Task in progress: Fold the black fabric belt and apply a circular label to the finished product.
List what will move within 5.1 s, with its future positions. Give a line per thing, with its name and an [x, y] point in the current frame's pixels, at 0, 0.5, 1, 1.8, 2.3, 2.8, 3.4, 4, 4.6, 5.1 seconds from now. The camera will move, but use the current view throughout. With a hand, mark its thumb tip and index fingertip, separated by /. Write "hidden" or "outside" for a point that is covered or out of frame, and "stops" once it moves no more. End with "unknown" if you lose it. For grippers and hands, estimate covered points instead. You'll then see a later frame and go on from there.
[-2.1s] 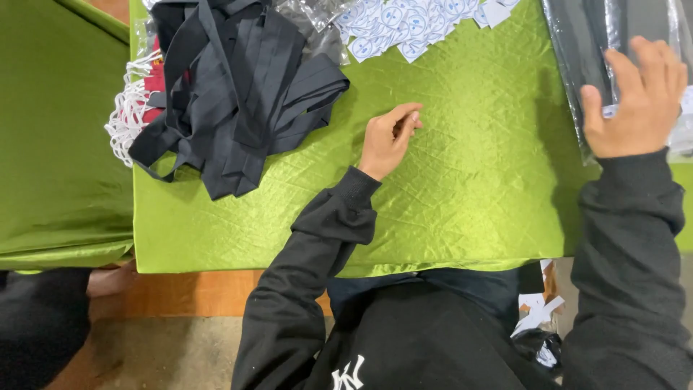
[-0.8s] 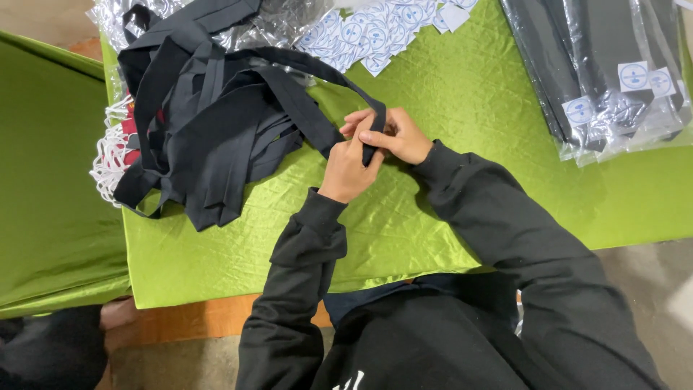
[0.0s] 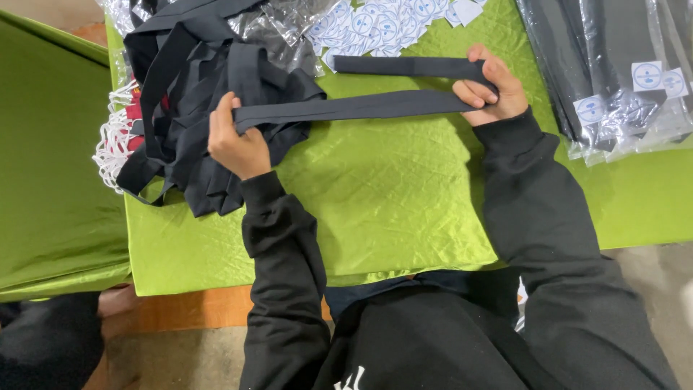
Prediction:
black fabric necktie: [336, 108] [303, 117] [306, 122] [297, 136] [295, 169] [295, 173] [295, 171] [301, 170] [300, 171] [305, 177]
left hand: [233, 103]/[234, 96] [142, 140]/[134, 125] [183, 134]/[126, 104] [449, 119]/[438, 139] [394, 105]/[369, 72] [406, 101]/[404, 84] [395, 98]/[401, 93] [397, 99]/[397, 94] [401, 101]/[401, 95] [379, 96]/[381, 83]
right hand: [486, 63]/[474, 60] [551, 25]/[544, 16] [536, 27]/[537, 37] [438, 64]/[428, 72] [410, 96]/[403, 110] [427, 81]/[429, 107] [410, 100]/[413, 118] [406, 103]/[416, 123] [414, 89]/[412, 117] [416, 94]/[422, 125]

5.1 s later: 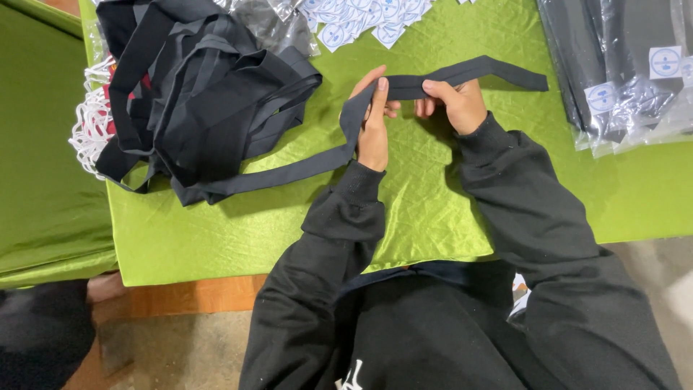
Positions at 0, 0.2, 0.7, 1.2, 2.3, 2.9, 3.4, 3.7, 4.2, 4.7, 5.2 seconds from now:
black fabric necktie: [303, 168] [309, 165] [321, 164] [333, 129] [353, 119] [364, 115] [375, 112] [379, 112] [418, 92] [410, 98] [416, 95]
left hand: [383, 83]/[385, 68] [395, 88]/[404, 96] [402, 90]/[416, 102] [404, 94]/[407, 87] [399, 93]/[410, 81] [399, 93]/[406, 85] [399, 93]/[404, 83] [400, 91]/[407, 83] [403, 97]/[404, 79] [385, 92]/[399, 86] [385, 90]/[403, 82]
right hand: [422, 80]/[426, 114] [417, 85]/[408, 89] [413, 85]/[422, 105] [438, 62]/[428, 91] [414, 87]/[416, 98] [408, 98]/[417, 112] [416, 80]/[420, 98] [409, 94]/[412, 110] [457, 54]/[440, 83] [422, 69]/[416, 109] [444, 61]/[433, 118]

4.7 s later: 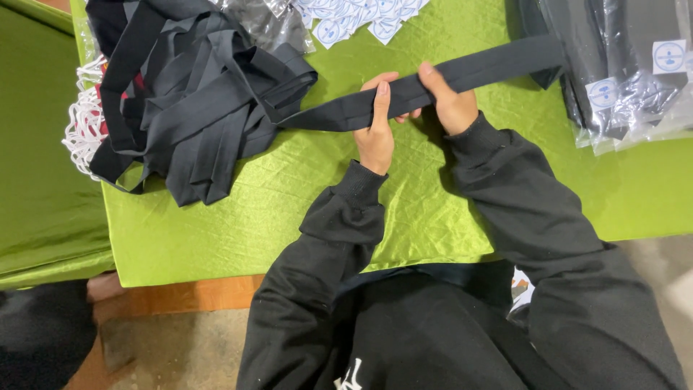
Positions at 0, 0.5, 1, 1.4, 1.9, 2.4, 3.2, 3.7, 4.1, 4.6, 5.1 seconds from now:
black fabric necktie: [409, 93] [416, 90] [412, 110] [404, 92] [416, 91] [423, 86] [416, 87] [432, 86] [447, 80] [440, 77] [456, 76]
left hand: [384, 87]/[398, 81] [384, 85]/[403, 77] [387, 90]/[399, 83] [368, 90]/[371, 86] [387, 88]/[380, 85] [387, 89]/[391, 83] [382, 91]/[357, 58] [394, 91]/[391, 79] [402, 95]/[401, 77] [377, 88]/[377, 67] [395, 89]/[399, 71]
right hand: [422, 64]/[415, 104] [444, 55]/[433, 113] [414, 75]/[417, 101] [417, 69]/[423, 104] [427, 62]/[420, 105] [450, 47]/[430, 77] [432, 66]/[421, 79] [404, 89]/[405, 109] [412, 79]/[408, 106] [460, 50]/[433, 69] [405, 84]/[412, 112]

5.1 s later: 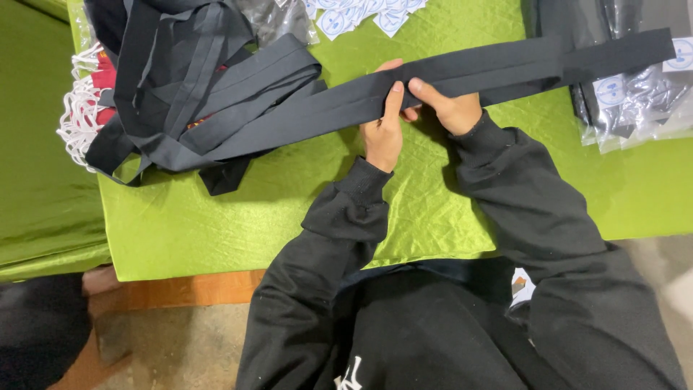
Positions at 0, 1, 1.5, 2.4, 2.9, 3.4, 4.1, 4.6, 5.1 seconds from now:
black fabric necktie: [460, 71] [486, 63] [486, 69] [491, 64] [512, 55] [511, 42] [523, 36] [512, 35] [514, 38]
pile of black neckties: [184, 89] [184, 89] [184, 89] [184, 89] [184, 89] [184, 89] [195, 97] [151, 80] [151, 83]
left hand: [398, 84]/[402, 65] [402, 90]/[398, 64] [408, 90]/[420, 95] [407, 87]/[415, 87] [412, 82]/[405, 70] [405, 85]/[416, 107] [326, 119]/[297, 64] [221, 43]/outside [229, 6]/outside
right hand: [408, 79]/[414, 107] [443, 54]/[444, 61] [425, 67]/[431, 88] [417, 77]/[430, 88] [457, 45]/[463, 32] [462, 47]/[476, 27] [478, 37]/[507, 52] [460, 38]/[465, 30] [446, 44]/[453, 53]

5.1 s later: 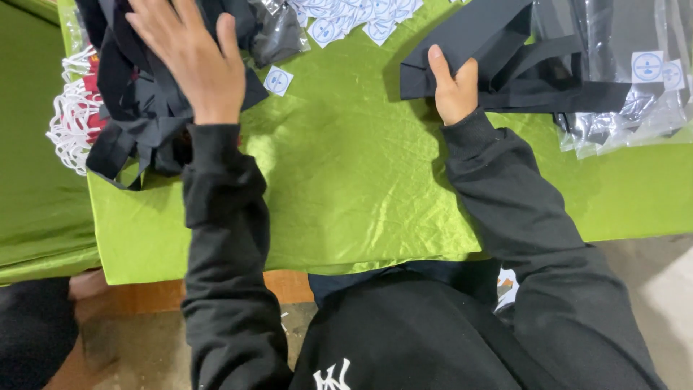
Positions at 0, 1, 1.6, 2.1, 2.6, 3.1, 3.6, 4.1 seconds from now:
black fabric necktie: [500, 46] [450, 18] [446, 22] [446, 21] [438, 22] [425, 39] stops
pile of black neckties: [152, 87] [174, 84] stops
left hand: [227, 14]/outside [415, 102]/[405, 65] [385, 80]/[408, 81] [382, 85]/[401, 72] [389, 86]/[400, 88] [389, 82]/[401, 88] [386, 85]/[408, 96] [374, 83]/[396, 88]
right hand: [436, 51]/[443, 59] [414, 75]/[420, 92] [400, 95]/[405, 64] [402, 77]/[419, 88] [417, 69]/[409, 72] [404, 88]/[401, 75] [414, 76]/[407, 73] [401, 97]/[402, 75]

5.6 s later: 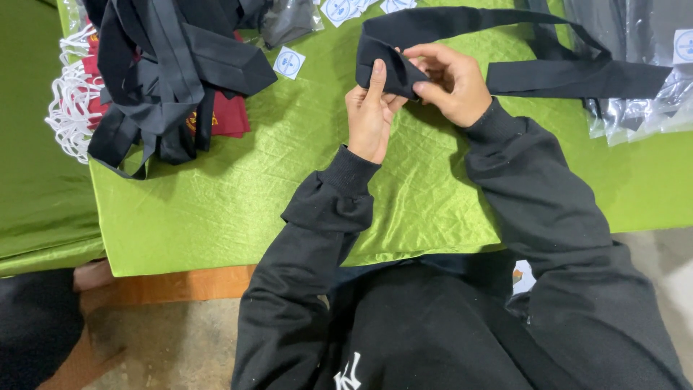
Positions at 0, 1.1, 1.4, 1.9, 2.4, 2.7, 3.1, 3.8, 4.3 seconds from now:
black fabric necktie: [433, 22] [445, 18] [447, 15] [453, 12] [436, 15] [448, 10] [475, 23] [447, 27] [444, 56]
left hand: [381, 64]/[401, 59] [417, 85]/[413, 65] [407, 80]/[371, 50] [403, 77]/[400, 62] [377, 68]/[423, 104] [336, 56]/[354, 82] [343, 54]/[326, 32] [376, 62]/[388, 47] [428, 99]/[438, 94]
right hand: [412, 83]/[406, 54] [427, 70]/[414, 56] [424, 60]/[424, 60] [462, 71]/[422, 36] [450, 43]/[460, 4] [522, 75]/[544, 43] [552, 84]/[542, 62] [485, 22]/[470, 28] [479, 33]/[417, 54]

